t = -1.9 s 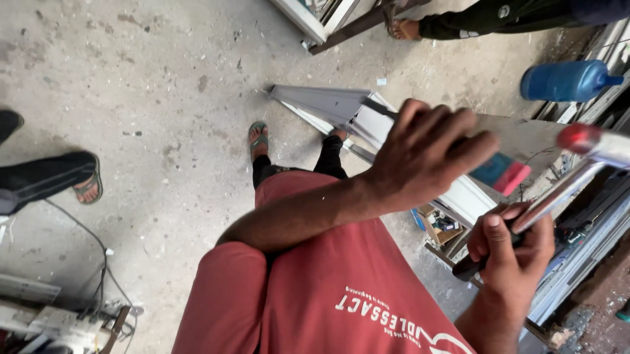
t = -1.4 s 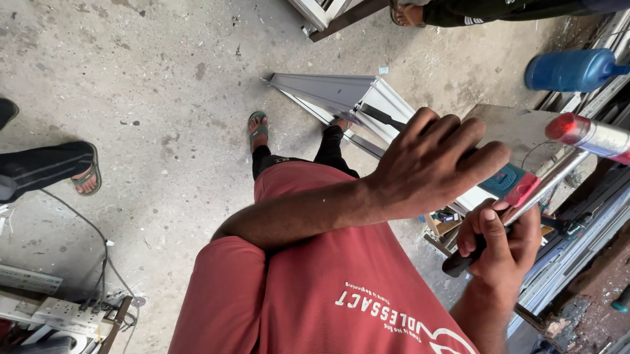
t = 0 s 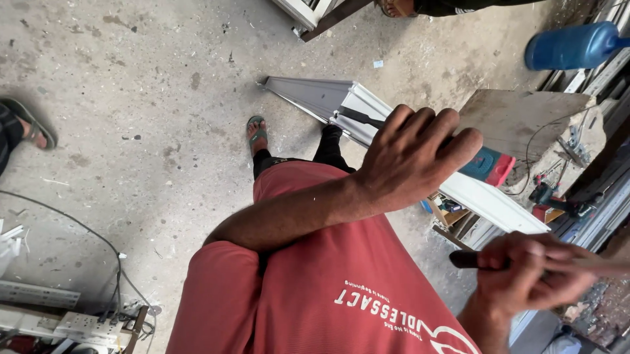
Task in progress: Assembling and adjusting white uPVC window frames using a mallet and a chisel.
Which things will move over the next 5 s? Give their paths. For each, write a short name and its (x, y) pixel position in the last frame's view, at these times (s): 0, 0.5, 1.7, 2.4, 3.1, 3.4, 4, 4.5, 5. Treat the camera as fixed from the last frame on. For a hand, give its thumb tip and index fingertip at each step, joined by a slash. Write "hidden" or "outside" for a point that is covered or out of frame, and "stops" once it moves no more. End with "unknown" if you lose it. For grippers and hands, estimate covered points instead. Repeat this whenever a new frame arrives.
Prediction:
red-faced mallet with steel shaft and black grip: (576, 265) (530, 205) (590, 309) (527, 181) (525, 238) (556, 294) (527, 207) (558, 269) (545, 220)
chisel with teal and red handle: (426, 141) (419, 150) (437, 148) (433, 156) (430, 153) (431, 147) (429, 156) (428, 150) (430, 147)
left hand: (472, 152)/(468, 141) (464, 151)/(462, 145) (480, 156)/(476, 153) (487, 182)/(494, 164) (478, 168)/(484, 152) (473, 156)/(478, 147) (489, 176)/(491, 161) (487, 164)/(490, 149) (491, 161)/(494, 148)
right hand: (541, 250)/(560, 255) (475, 213)/(490, 210) (555, 276)/(589, 281) (464, 200)/(477, 202) (485, 227)/(500, 228) (597, 295)/(563, 284) (476, 219)/(490, 212) (509, 236)/(525, 239) (492, 218)/(511, 221)

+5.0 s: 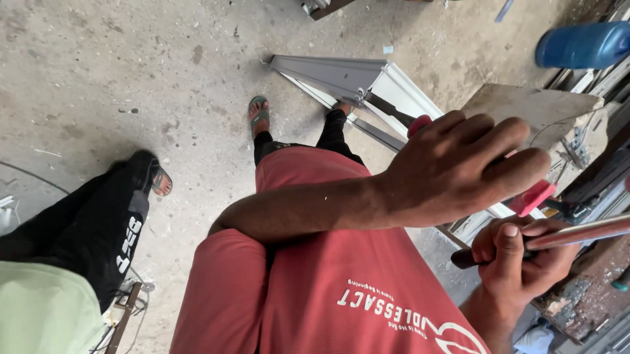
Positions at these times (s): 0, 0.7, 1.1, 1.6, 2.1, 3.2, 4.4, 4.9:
red-faced mallet with steel shaft and black grip: (566, 236) (517, 204) (556, 220) (579, 271) (566, 243) (553, 210) (486, 120) (526, 166)
chisel with teal and red handle: (456, 148) (425, 105) (462, 151) (459, 149) (470, 165) (366, 63) (320, 96) (394, 191)
white uPVC window frame: (396, 108) (396, 108) (396, 108) (396, 108) (396, 108) (396, 108) (478, 171) (472, 182)
left hand: (521, 169)/(529, 156) (494, 127)/(487, 114) (542, 190)/(561, 157) (530, 162)/(531, 154) (541, 190)/(539, 180) (393, 61)/(384, 47) (349, 93)/(353, 72) (410, 176)/(431, 162)
right hand: (509, 228)/(528, 234) (465, 228)/(482, 229) (494, 221)/(510, 224) (543, 249)/(557, 255) (492, 232)/(510, 235) (483, 214)/(505, 214) (453, 148)/(466, 145) (478, 202)/(483, 185)

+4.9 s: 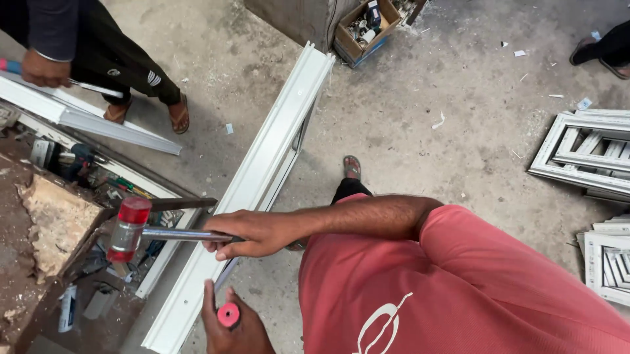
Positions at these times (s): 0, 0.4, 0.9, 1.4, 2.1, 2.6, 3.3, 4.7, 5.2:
red-faced mallet with steel shaft and black grip: (175, 234) (312, 127) (327, 166) (333, 164) (318, 158) (363, 146) (362, 166) (366, 153) (355, 164)
chisel with teal and red handle: (229, 317) (240, 266) (233, 245) (218, 264) (311, 209) (318, 182) (296, 169) (289, 165) (284, 161)
white uPVC window frame: (251, 187) (218, 243) (209, 224) (217, 227) (162, 264) stops
left hand: (228, 288)/(205, 287) (238, 247)/(213, 252) (234, 227)/(203, 227) (212, 248)/(194, 253) (331, 190)/(298, 164) (324, 181)/(328, 152) (325, 177)/(313, 146) (305, 161)/(302, 141) (296, 158)/(295, 139)
right hand: (220, 256)/(211, 245) (317, 158)/(310, 146) (325, 182)/(319, 173) (330, 182)/(322, 170) (324, 194)/(307, 159) (356, 158)/(353, 146) (361, 173)/(352, 168) (365, 172)/(363, 170) (364, 175)/(365, 171)

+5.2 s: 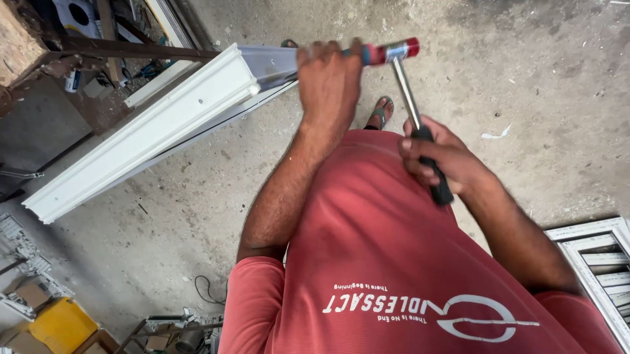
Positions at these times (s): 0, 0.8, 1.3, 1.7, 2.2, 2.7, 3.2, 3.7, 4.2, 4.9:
red-faced mallet with steel shaft and black grip: (413, 111) (434, 106) (424, 108) (412, 114) (412, 123) (443, 109) (477, 90) (441, 107) (490, 90) (480, 91)
chisel with teal and red handle: (325, 68) (327, 73) (326, 70) (323, 67) (322, 72) (330, 77) (330, 66) (338, 63) (342, 56) (342, 59)
left hand: (342, 68)/(351, 40) (348, 70)/(362, 37) (345, 68)/(360, 36) (341, 63)/(357, 28) (340, 66)/(354, 28) (349, 71)/(360, 37) (341, 67)/(367, 24) (345, 67)/(374, 26) (352, 52)/(391, 16) (353, 57)/(396, 22)
right hand: (416, 132)/(420, 126) (422, 118)/(422, 117) (413, 124)/(416, 123) (413, 134)/(416, 123) (403, 153)/(401, 149) (425, 136)/(427, 130) (442, 122)/(446, 117) (418, 158)/(420, 153) (452, 134)/(458, 128) (447, 134)/(456, 128)

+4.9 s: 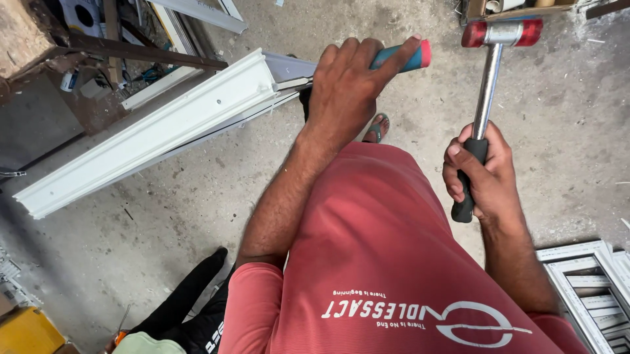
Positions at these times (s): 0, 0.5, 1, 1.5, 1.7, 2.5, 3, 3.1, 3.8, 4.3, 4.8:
red-faced mallet with steel shaft and black grip: (483, 110) (530, 104) (505, 98) (447, 101) (437, 103) (435, 82) (403, 105) (421, 93) (440, 89) (431, 86) (436, 89)
chisel with teal and red handle: (354, 69) (352, 60) (367, 64) (342, 37) (337, 38) (332, 28) (300, 37) (300, 38) (338, 38) stops
left hand: (364, 68)/(410, 38) (365, 54)/(407, 27) (384, 63)/(433, 45) (361, 34)/(394, 8) (359, 37)/(384, 10) (348, 28)/outside (315, 27)/outside (316, 30)/outside (352, 36)/(384, 3) (350, 33)/outside (350, 34)/outside
right hand: (449, 149)/(459, 143) (471, 132)/(483, 130) (467, 132)/(478, 128) (426, 126)/(431, 122) (418, 123)/(421, 119) (428, 94)/(438, 95) (399, 136)/(399, 128) (400, 132)/(403, 125) (421, 107)/(425, 106) (413, 109)/(420, 105) (413, 120)/(415, 115)

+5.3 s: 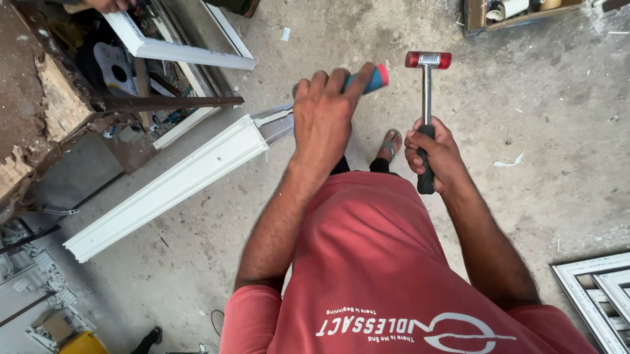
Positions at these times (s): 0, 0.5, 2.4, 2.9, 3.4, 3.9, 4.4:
red-faced mallet with steel shaft and black grip: (426, 113) (439, 113) (439, 157) (439, 153) (443, 148) (447, 163) (479, 192)
chisel with teal and red handle: (325, 95) (317, 87) (418, 177) (418, 170) (422, 169) (430, 179) (455, 202)
white uPVC window frame: (179, 185) (179, 185) hidden hidden (330, 130) (423, 178) (567, 337)
right hand: (409, 134)/(415, 131) (411, 141)/(417, 138) (426, 161)/(421, 150) (426, 155)/(424, 146) (426, 155)/(426, 146) (435, 164)/(436, 161) (462, 187)/(461, 189)

